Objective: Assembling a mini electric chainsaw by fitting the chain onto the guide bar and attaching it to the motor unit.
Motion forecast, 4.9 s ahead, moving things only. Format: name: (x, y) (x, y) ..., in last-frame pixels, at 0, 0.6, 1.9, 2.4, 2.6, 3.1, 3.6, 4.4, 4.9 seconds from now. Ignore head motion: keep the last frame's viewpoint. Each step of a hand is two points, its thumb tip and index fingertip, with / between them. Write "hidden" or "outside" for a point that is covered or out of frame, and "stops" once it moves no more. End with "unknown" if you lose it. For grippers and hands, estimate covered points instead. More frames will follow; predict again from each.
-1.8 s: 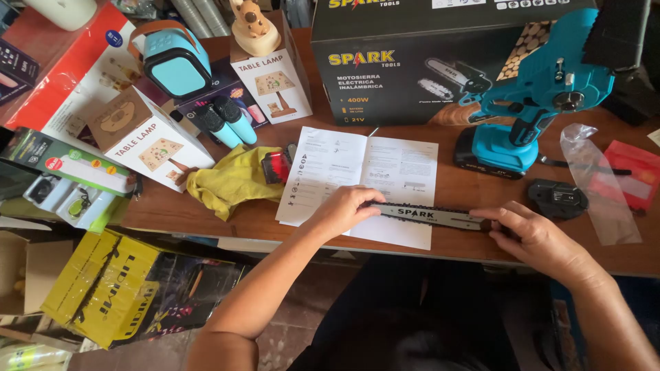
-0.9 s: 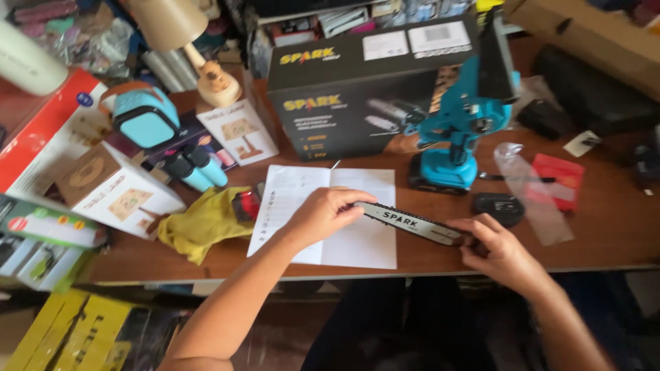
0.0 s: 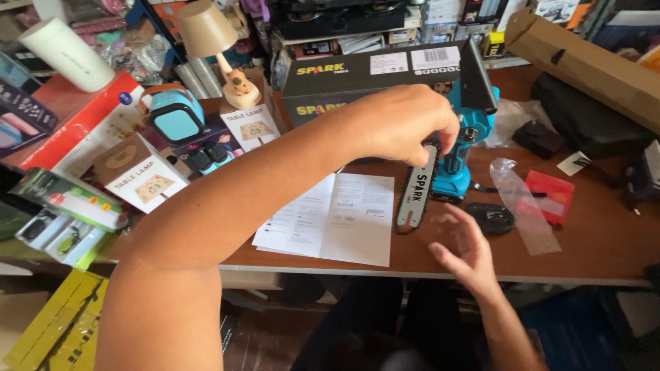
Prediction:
SPARK guide bar with chain: (418, 188) (425, 185) (444, 132) (454, 140) (456, 137) (455, 125) (463, 92) (452, 93) (444, 94)
left hand: (424, 152)/(445, 154) (426, 147)/(444, 148) (449, 95)/(467, 87) (463, 105)/(476, 86) (451, 120)/(456, 101) (434, 139)/(432, 130) (449, 120)/(447, 105) (453, 119)/(445, 109) (446, 121)/(438, 113)
right hand: (428, 247)/(446, 205) (418, 204)/(425, 188) (456, 167)/(464, 149) (454, 160)/(461, 148) (458, 156)/(467, 145) (459, 147)/(466, 135) (474, 109)/(484, 96) (465, 108)/(476, 98) (467, 109)/(471, 104)

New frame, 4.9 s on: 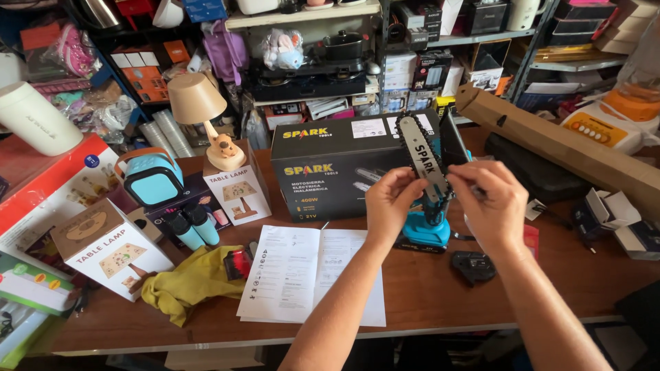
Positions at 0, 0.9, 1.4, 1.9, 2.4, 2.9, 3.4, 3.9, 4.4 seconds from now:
left hand: (427, 182)/(419, 175) (434, 180)/(423, 175) (435, 174)/(425, 169) stops
right hand: (447, 173)/(451, 169) (473, 144)/(469, 137) stops

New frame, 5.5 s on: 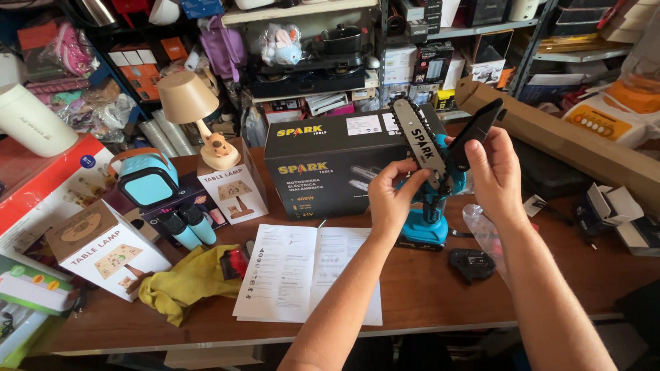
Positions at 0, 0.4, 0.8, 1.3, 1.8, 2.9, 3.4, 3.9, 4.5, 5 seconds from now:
right hand: (468, 142)/(464, 134) (468, 142)/(464, 132) (471, 141)/(465, 133) (475, 141)/(469, 133) (471, 144)/(466, 134) (479, 146)/(475, 130) (477, 148)/(473, 130) (460, 154)/(457, 134) (458, 160)/(456, 136) (456, 160)/(454, 136)

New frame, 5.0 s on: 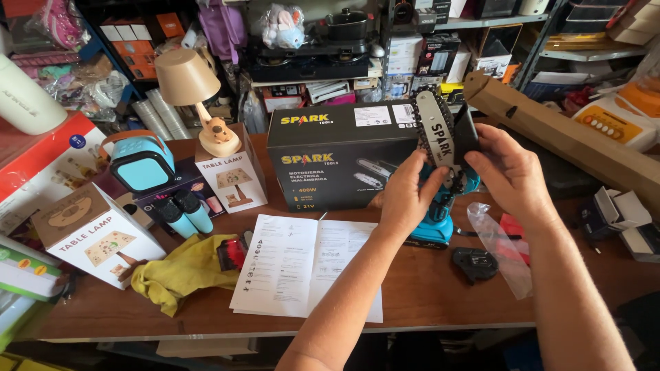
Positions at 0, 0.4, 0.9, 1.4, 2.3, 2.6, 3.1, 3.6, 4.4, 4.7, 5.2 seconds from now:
SPARK guide bar with chain: (438, 136) (437, 134) (438, 133) (439, 133) (439, 137) (437, 137) (440, 135) (452, 127) (450, 129) (442, 132) (431, 134)
teal chainsaw motor unit with black guard: (452, 183) (451, 182) (451, 181) (452, 182) (452, 184) (452, 184) (453, 183) (472, 173) (462, 179) (454, 178) (444, 182)
right hand: (470, 157)/(469, 131) (469, 156)/(469, 129) (473, 156)/(469, 133) (477, 155)/(472, 131) (482, 174)/(481, 148) (479, 172)/(493, 141) (473, 147)/(472, 118) (491, 141)/(488, 115) (473, 174)/(490, 134) (437, 199)/(471, 187) (447, 190)/(466, 192)

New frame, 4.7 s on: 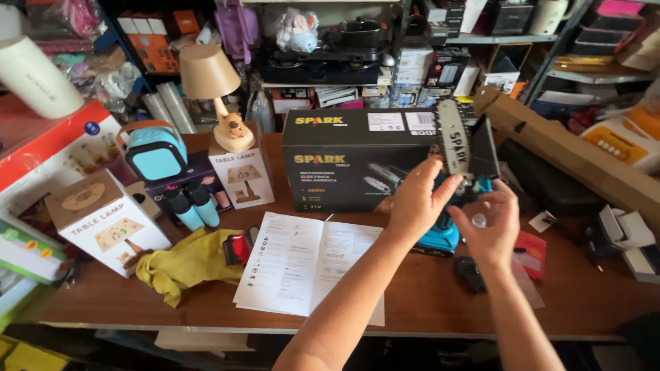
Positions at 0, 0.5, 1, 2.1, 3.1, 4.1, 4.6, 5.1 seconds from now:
SPARK guide bar with chain: (455, 144) (443, 146) (442, 146) (441, 148) (437, 148) (437, 142) stops
right hand: (445, 210)/(480, 200) (455, 202)/(475, 205) (470, 206)/(480, 206) (481, 203)/(481, 205) (482, 202)/(483, 204) (483, 186)/(487, 184) (486, 184)/(488, 186) (475, 185)/(483, 187)

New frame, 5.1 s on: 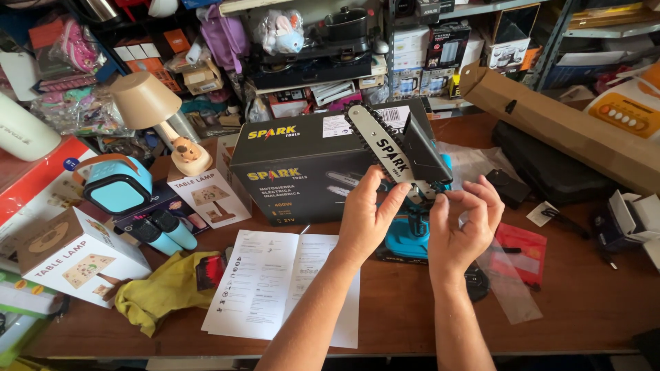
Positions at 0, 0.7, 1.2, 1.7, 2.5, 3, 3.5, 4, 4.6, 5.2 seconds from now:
right hand: (441, 193)/(450, 195) (438, 199)/(447, 190) (434, 190)/(443, 189) (439, 191)/(447, 189) (443, 192)/(450, 193) (442, 194)/(449, 195) (441, 194)/(445, 193) (443, 199)/(447, 191) (447, 205)/(454, 191) (442, 207)/(451, 202)

